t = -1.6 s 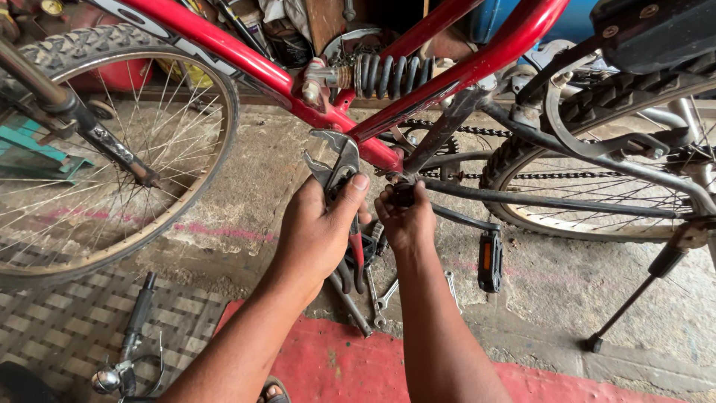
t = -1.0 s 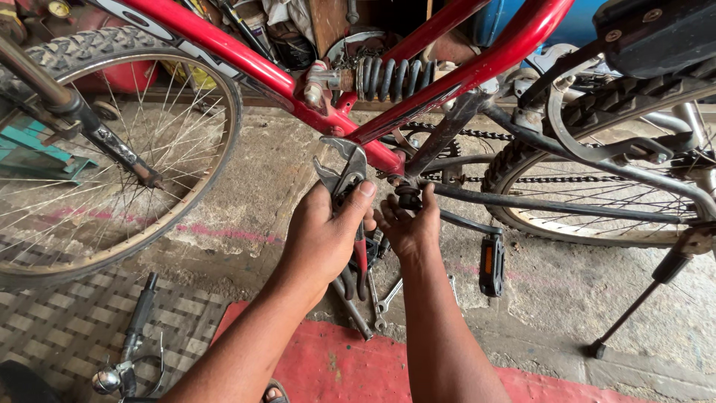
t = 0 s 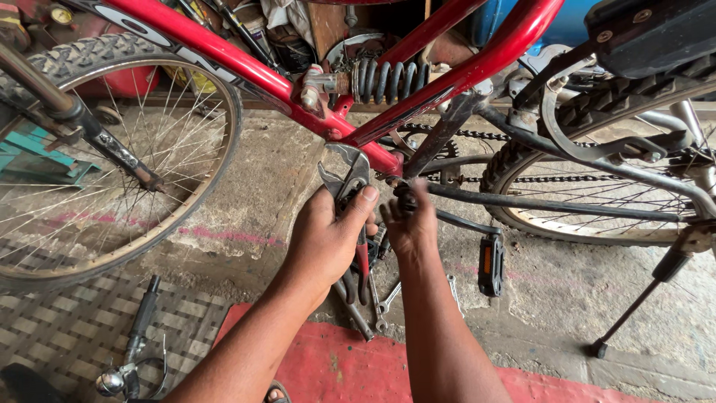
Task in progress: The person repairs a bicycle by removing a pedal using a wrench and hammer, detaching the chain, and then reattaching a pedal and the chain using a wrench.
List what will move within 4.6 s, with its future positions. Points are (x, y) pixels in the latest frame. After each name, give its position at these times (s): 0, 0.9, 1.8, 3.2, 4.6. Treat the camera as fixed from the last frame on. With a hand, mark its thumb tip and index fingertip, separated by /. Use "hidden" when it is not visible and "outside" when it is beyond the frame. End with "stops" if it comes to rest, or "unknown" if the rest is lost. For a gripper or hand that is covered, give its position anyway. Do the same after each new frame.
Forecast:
red-handled slip-joint pliers: (357, 214) (359, 213) (360, 213) (364, 217) (371, 224)
left hand: (372, 191)/(370, 203) (376, 193)/(375, 208) (377, 194)/(375, 212) (383, 200)/(378, 221) (389, 203)/(384, 227)
right hand: (413, 180)/(405, 184) (426, 192)/(400, 194) (415, 184)/(400, 185) (424, 197)/(399, 192) (420, 198)/(405, 197)

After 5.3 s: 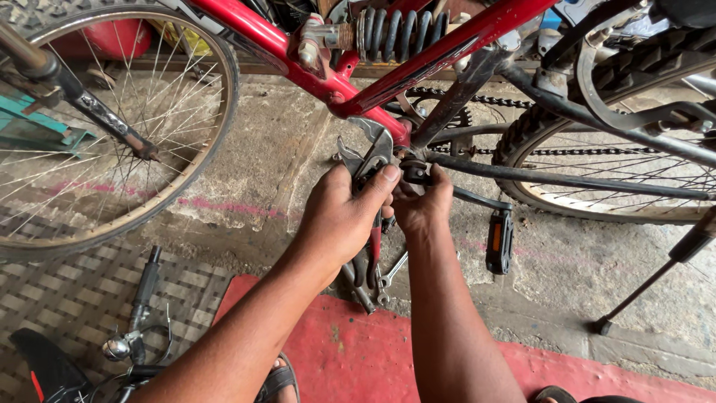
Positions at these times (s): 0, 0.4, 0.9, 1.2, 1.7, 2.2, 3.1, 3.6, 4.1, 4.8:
red-handled slip-joint pliers: (373, 190) (371, 194) (369, 192) (365, 188) (371, 181) (377, 187) (396, 197) (396, 179) (393, 180) (400, 185)
left hand: (393, 171)/(389, 190) (392, 170)/(387, 190) (392, 171)/(390, 190) (383, 172)/(371, 186) (371, 185)/(357, 182) (374, 193)/(375, 195) (391, 203)/(390, 197) (396, 183)/(398, 173) (394, 183)/(396, 170) (419, 196)/(403, 188)
right hand: (435, 169)/(411, 168) (436, 173)/(409, 167) (438, 163)/(406, 162) (437, 183)/(405, 179) (359, 209)/(362, 203) (358, 231)/(360, 225) (368, 220)/(383, 209) (378, 196)/(396, 179) (353, 187)/(374, 192) (377, 192)/(394, 198)

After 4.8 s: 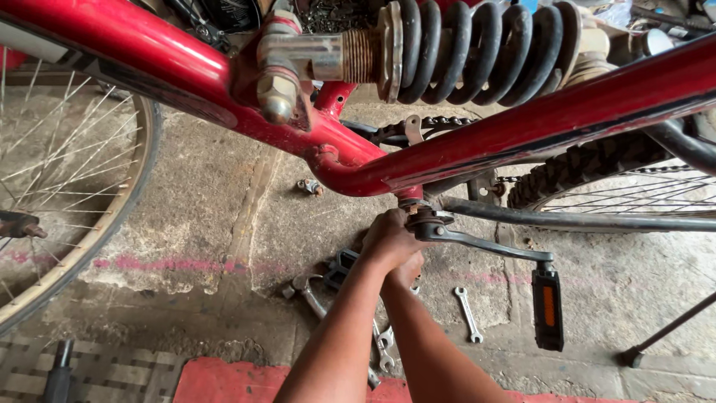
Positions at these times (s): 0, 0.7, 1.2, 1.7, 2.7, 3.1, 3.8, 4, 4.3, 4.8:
dark metal bottom bracket cup: (428, 219) (427, 217) (428, 222) (435, 219) (430, 227) (442, 213) (441, 216) (442, 217) (434, 220) (450, 211)
left hand: (437, 243)/(412, 230) (415, 239)/(402, 216) (406, 240)/(386, 236) (424, 237)/(418, 208) (423, 249)/(422, 204) (381, 237)/(373, 222) (424, 231)/(412, 195) (394, 235)/(378, 227) (415, 249)/(409, 232) (394, 235)/(372, 228)
right hand: (374, 231)/(393, 234) (328, 233)/(348, 230) (311, 239)/(332, 234) (341, 235)/(361, 232) (345, 242)/(366, 239) (274, 237)/(298, 230) (340, 235)/(361, 233) (316, 233)/(338, 229) (340, 227)/(362, 225) (311, 227)/(333, 224)

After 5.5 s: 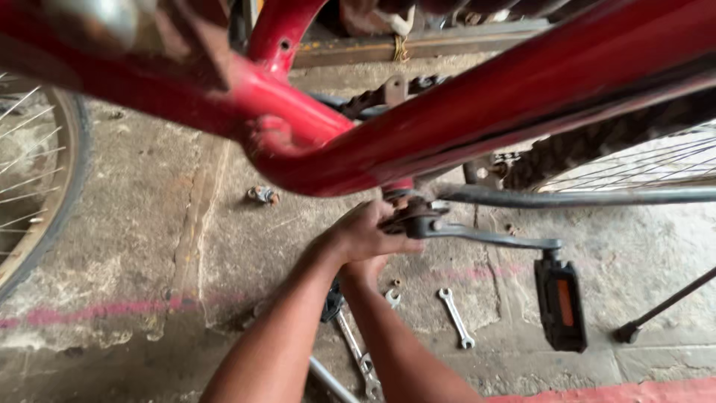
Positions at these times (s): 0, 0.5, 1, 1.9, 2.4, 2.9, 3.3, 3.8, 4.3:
red-handled slip-joint pliers: (393, 223) (380, 223) (399, 228) (354, 222) (343, 321) outside outside outside outside
black crank arm with pedal: (510, 241) (510, 241) (510, 241) (510, 241) (582, 246) (552, 256) (397, 289) (363, 257) (339, 274)
dark metal bottom bracket cup: (421, 213) (434, 211) (426, 221) (434, 192) stops
left hand: (413, 261)/(398, 243) (381, 246)/(353, 237) (435, 252)/(421, 221) (355, 242)/(350, 226) (335, 353)/(332, 328) outside outside outside outside
right hand: (357, 227)/(379, 216) (276, 243)/(290, 237) (372, 234)/(379, 232) (401, 253)/(405, 222) (531, 204)/(495, 207) (504, 218)/(479, 224) (468, 234)/(451, 229) (322, 239)/(335, 243) (374, 253)/(388, 246)

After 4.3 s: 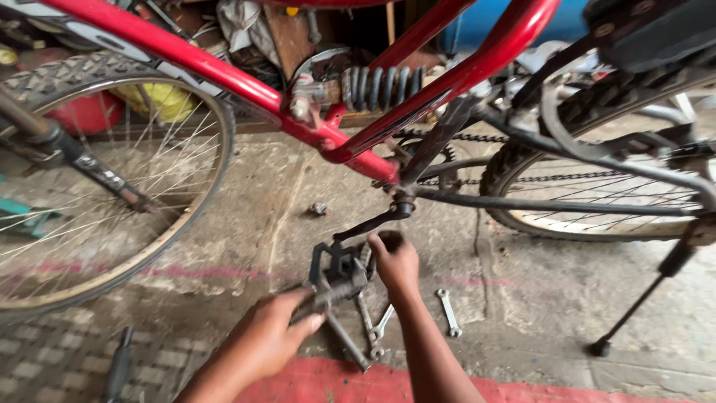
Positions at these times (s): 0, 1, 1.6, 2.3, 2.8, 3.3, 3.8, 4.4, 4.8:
red-handled slip-joint pliers: (319, 301) (433, 209) (420, 209) (408, 210) (400, 213) (398, 218) (400, 220) (403, 215) (393, 215)
dark metal bottom bracket cup: (403, 199) (403, 199) (399, 212) (398, 219) (390, 215) (392, 221) (395, 215) (409, 216) (391, 215)
left hand: (319, 318)/(317, 290) (465, 223)/(456, 223) (440, 217)/(434, 215) (460, 231)/(438, 227) (449, 229)/(428, 231) (451, 231)/(433, 233) (464, 228)/(445, 238) (449, 233)/(424, 229) (467, 226)/(453, 239)
right hand: (370, 237)/(382, 238) (481, 245)/(475, 241) (465, 244)/(463, 221) (457, 253)/(452, 236) (457, 256)/(449, 232) (458, 250)/(461, 248) (472, 261)/(455, 231) (437, 252)/(435, 238) (474, 257)/(456, 229)

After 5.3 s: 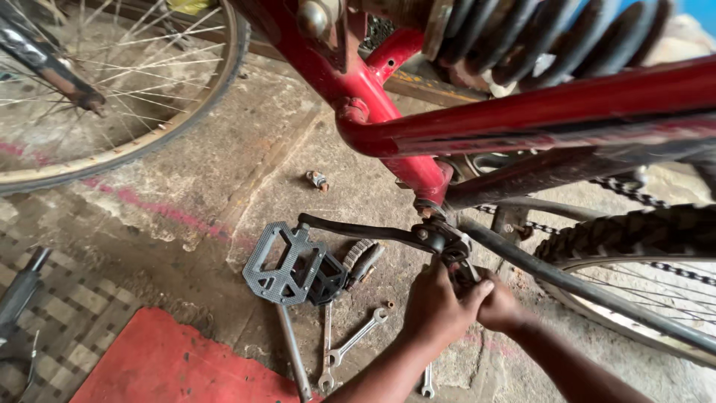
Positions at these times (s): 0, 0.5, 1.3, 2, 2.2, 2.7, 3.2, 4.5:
red-handled slip-joint pliers: (464, 271) (524, 287) outside outside stops
dark metal bottom bracket cup: (440, 228) (436, 224) (466, 225) (466, 225) (455, 225) (486, 233) (479, 241) (473, 232)
left hand: (490, 279)/(454, 263) (541, 286)/(508, 286) (413, 375)/(402, 311) outside outside/(332, 373) outside/(379, 366) outside/(388, 374) outside/(396, 339)
right hand: (457, 292)/(445, 279) (501, 302)/(498, 296) (538, 313)/(524, 295) (464, 268)/(437, 267) (483, 228)/(443, 224) (459, 207)/(477, 233) (461, 212)/(470, 230) (489, 232)/(442, 223)

